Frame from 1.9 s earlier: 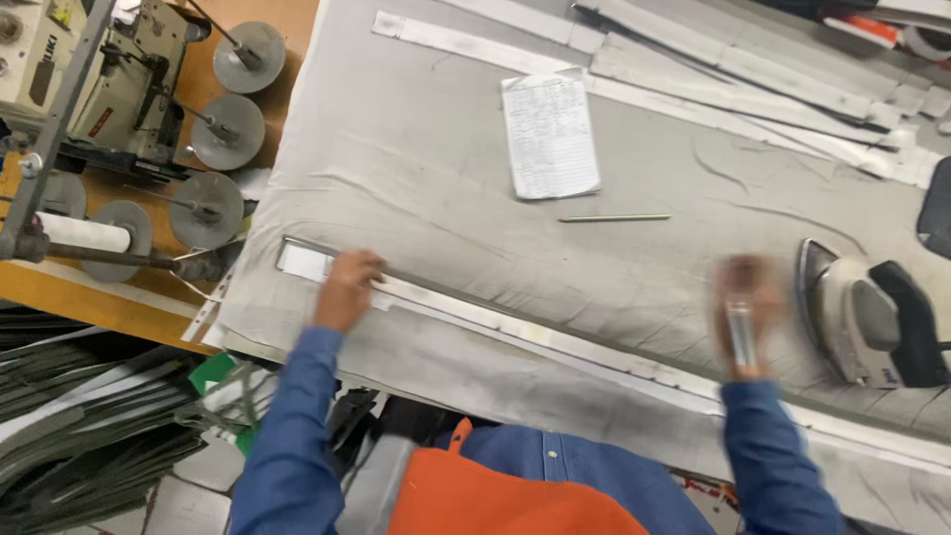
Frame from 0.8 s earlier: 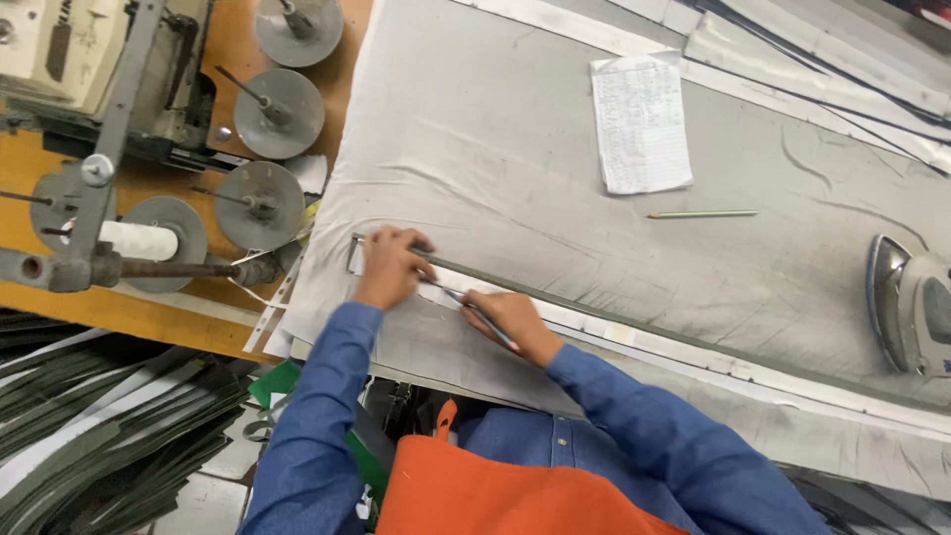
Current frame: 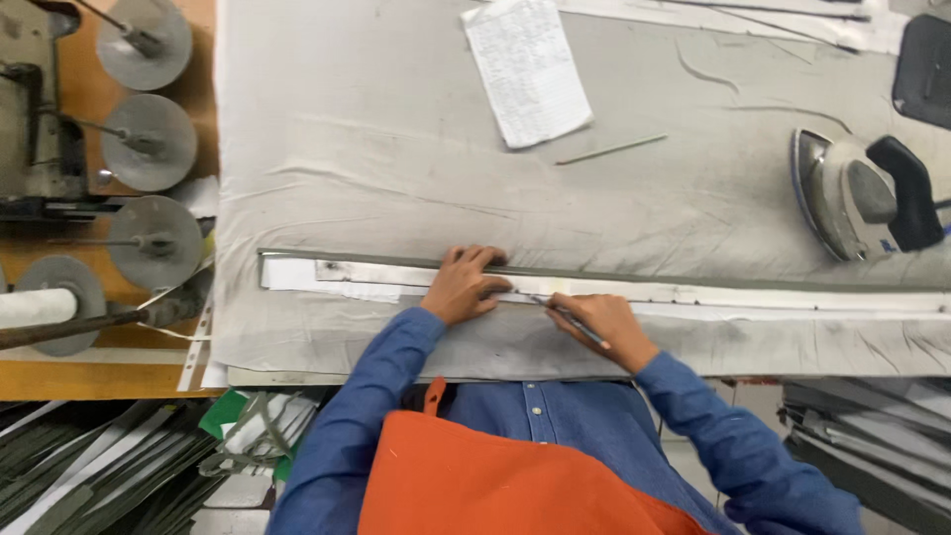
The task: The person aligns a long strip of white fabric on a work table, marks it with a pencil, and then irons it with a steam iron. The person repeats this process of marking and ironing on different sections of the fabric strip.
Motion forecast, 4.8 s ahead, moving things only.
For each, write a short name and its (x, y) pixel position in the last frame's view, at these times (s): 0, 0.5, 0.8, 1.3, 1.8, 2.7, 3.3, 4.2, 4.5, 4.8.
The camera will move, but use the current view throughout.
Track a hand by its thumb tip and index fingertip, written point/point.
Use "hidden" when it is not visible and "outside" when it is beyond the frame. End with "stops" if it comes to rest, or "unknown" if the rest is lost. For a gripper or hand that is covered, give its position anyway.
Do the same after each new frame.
light blue pencil: (572, 321) (694, 329) (800, 335) (851, 342) outside outside (759, 314) (694, 400) (685, 394) (738, 338)
long white notched template strip: (676, 294) (676, 294) (676, 294) (676, 294) (676, 294) (787, 300) (659, 360) (660, 388) (644, 346) (716, 278)
white and olive fabric strip: (661, 309) (661, 309) (661, 309) (661, 309) (661, 309) (661, 309) (702, 318) outside outside outside
white and olive fabric strip with pink tag: hidden hidden hidden hidden hidden hidden hidden (444, 525) (424, 516) (434, 524)
left hand: (491, 305)/(505, 294) (606, 310)/(620, 301) (688, 313)/(704, 302) (748, 316)/(768, 306) (864, 321)/(882, 312) (918, 328)/(943, 317) (653, 357)/(604, 350) outside outside outside
right hand: (554, 318)/(552, 314) (677, 326)/(672, 322) (782, 324)/(778, 322) (840, 333)/(825, 324) outside outside (749, 308)/(751, 302) (654, 397)/(639, 383) (655, 383)/(639, 369) (714, 324)/(709, 303)

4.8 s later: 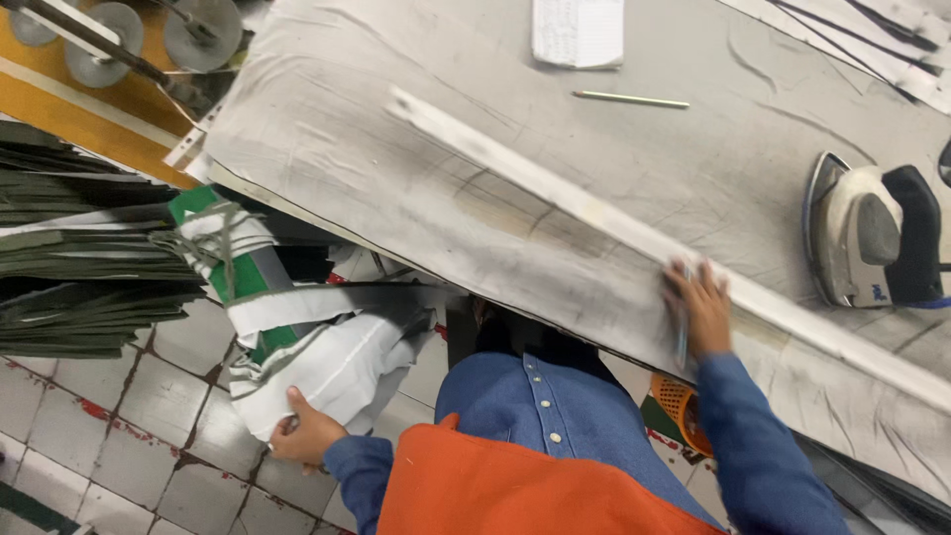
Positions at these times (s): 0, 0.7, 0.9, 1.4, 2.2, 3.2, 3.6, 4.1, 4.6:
light blue pencil: (682, 324) outside (777, 330) (838, 372) (893, 409) (927, 272) (942, 209) (698, 296) (622, 326)
long white notched template strip: (684, 259) (659, 238) (659, 238) (659, 238) (659, 238) (659, 238) (659, 238) (651, 226) (652, 211)
white and olive fabric strip with pink tag: (319, 379) (365, 375) (538, 330) (501, 222) (533, 239) (697, 80) (768, 10) stops
white and olive fabric strip with pink tag: hidden hidden hidden hidden hidden (344, 370) (344, 373) (368, 375) (661, 356)
left hand: (288, 397)/(290, 424) (396, 394)/(378, 391) (593, 360)/(610, 319) (468, 204)/(471, 185) (517, 224)/(491, 183) unknown
right hand: (664, 305)/(666, 279) (950, 178)/(950, 181) (761, 298)/(697, 246) (810, 380)/(815, 380) (862, 383)/(870, 379) unknown

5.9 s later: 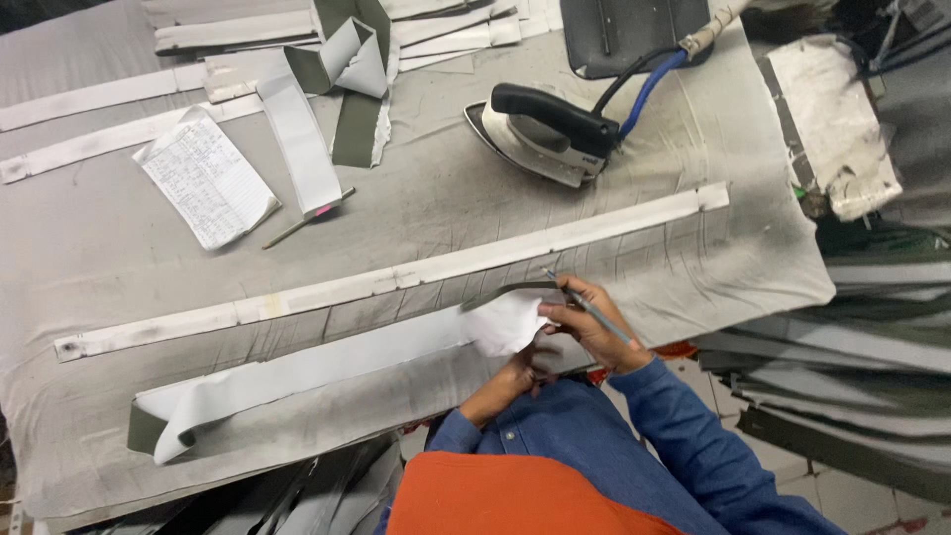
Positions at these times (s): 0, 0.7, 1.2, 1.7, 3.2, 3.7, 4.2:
light blue pencil: (594, 312) (658, 192) (605, 148) (616, 312) (578, 293) (531, 366) (796, 234)
white and olive fabric strip with pink tag: (305, 369) (349, 354) (316, 360) (291, 371) (304, 423) (249, 426) (463, 328)
steam iron with black handle: (545, 134) (545, 134) (579, 174) (610, 294) (596, 135) stops
left hand: (535, 368)/(544, 349) (448, 330)/(413, 308) (411, 341)/(376, 332) (349, 350)/(311, 344) (238, 459)/(187, 441) unknown
right hand: (543, 316)/(546, 298) (626, 194)/(635, 165) (555, 159)/(586, 155) (578, 330)/(596, 303) (559, 297)/(573, 280) (514, 371)/(526, 358) (776, 247)/(779, 240)

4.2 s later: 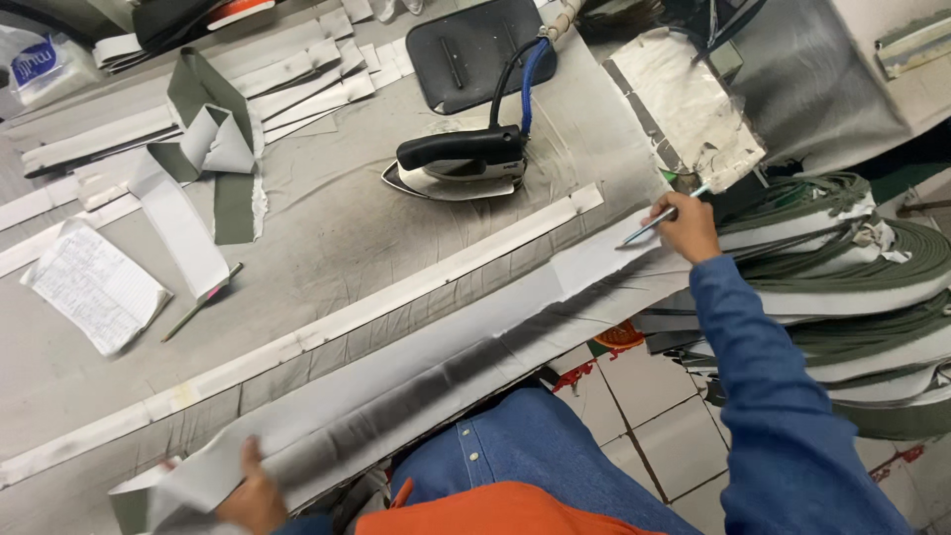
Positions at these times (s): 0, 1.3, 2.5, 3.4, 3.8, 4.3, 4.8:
light blue pencil: (661, 217) (560, 260) (638, 246) (606, 274) (609, 274) (606, 279) (544, 282)
long white notched template strip: (302, 340) (302, 340) (308, 397) (339, 380) (341, 383) (342, 385) (350, 382)
white and olive fabric strip with pink tag: (364, 379) (318, 406) stops
right hand: (649, 233)/(648, 226) (564, 258)/(560, 244) (623, 237)/(640, 224) (599, 265)/(589, 252) (610, 271)/(594, 253) (606, 271)/(593, 256) (530, 282)/(521, 275)

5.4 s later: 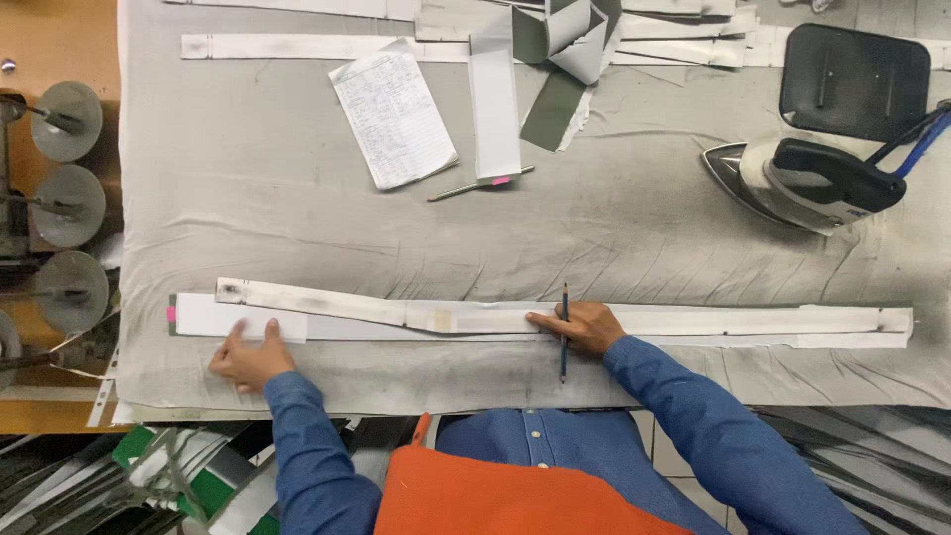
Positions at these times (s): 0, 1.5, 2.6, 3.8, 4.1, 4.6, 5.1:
light blue pencil: (565, 331) (544, 330) (246, 305) (439, 345) (482, 357) (582, 369) (623, 370)
left hand: (283, 327)/(260, 334) (187, 334)/(150, 332) (214, 356)/(198, 320) (380, 332)/(389, 313) (412, 337)/(425, 319) (513, 335)/(534, 323) (513, 337)/(538, 330)
right hand: (557, 329)/(536, 322) (512, 313)/(502, 289) (215, 324)/(221, 319) (403, 341)/(403, 338) (452, 351)/(452, 348) (553, 350)/(555, 351) (592, 348)/(594, 348)

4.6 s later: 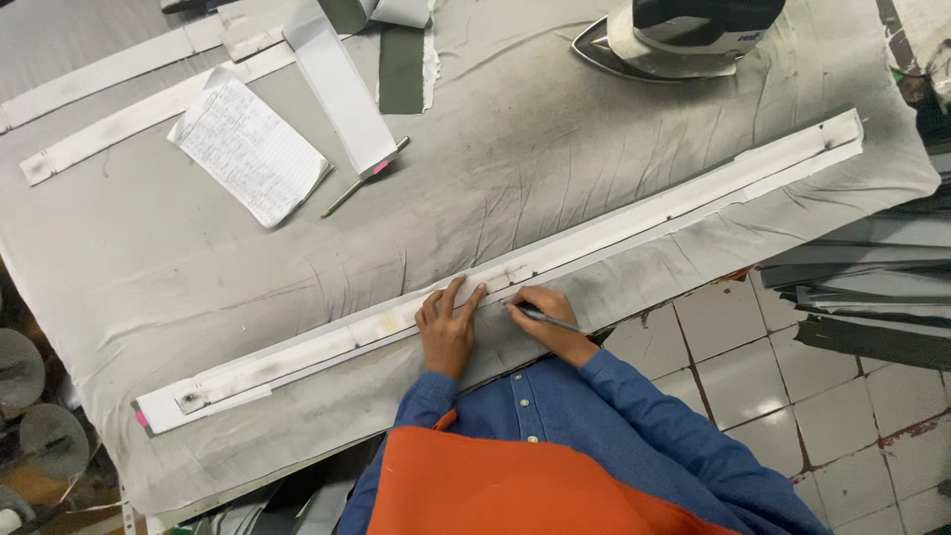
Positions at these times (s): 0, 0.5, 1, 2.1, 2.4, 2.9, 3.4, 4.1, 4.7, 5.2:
light blue pencil: (544, 317) (584, 301) (744, 256) (935, 186) (916, 180) (911, 147) outside (921, 159) (886, 136) (931, 10)
left hand: (468, 311)/(482, 292) (470, 313)/(491, 296) (624, 264)/(633, 244) (821, 179)/(840, 157) (829, 165)/(845, 141) (827, 166)/(845, 140) (848, 156)/(886, 117) (849, 155)/(872, 124) (844, 155)/(854, 137) (848, 150)/(862, 124)
right hand: (509, 311)/(512, 311) (547, 292)/(549, 292) (698, 236)/(699, 234) (888, 162)/(892, 158) (871, 161)/(873, 158) (879, 125)/(879, 123) (910, 133)/(912, 135) (902, 132)/(911, 127) (863, 127)/(852, 128) (885, 22)/(876, 3)

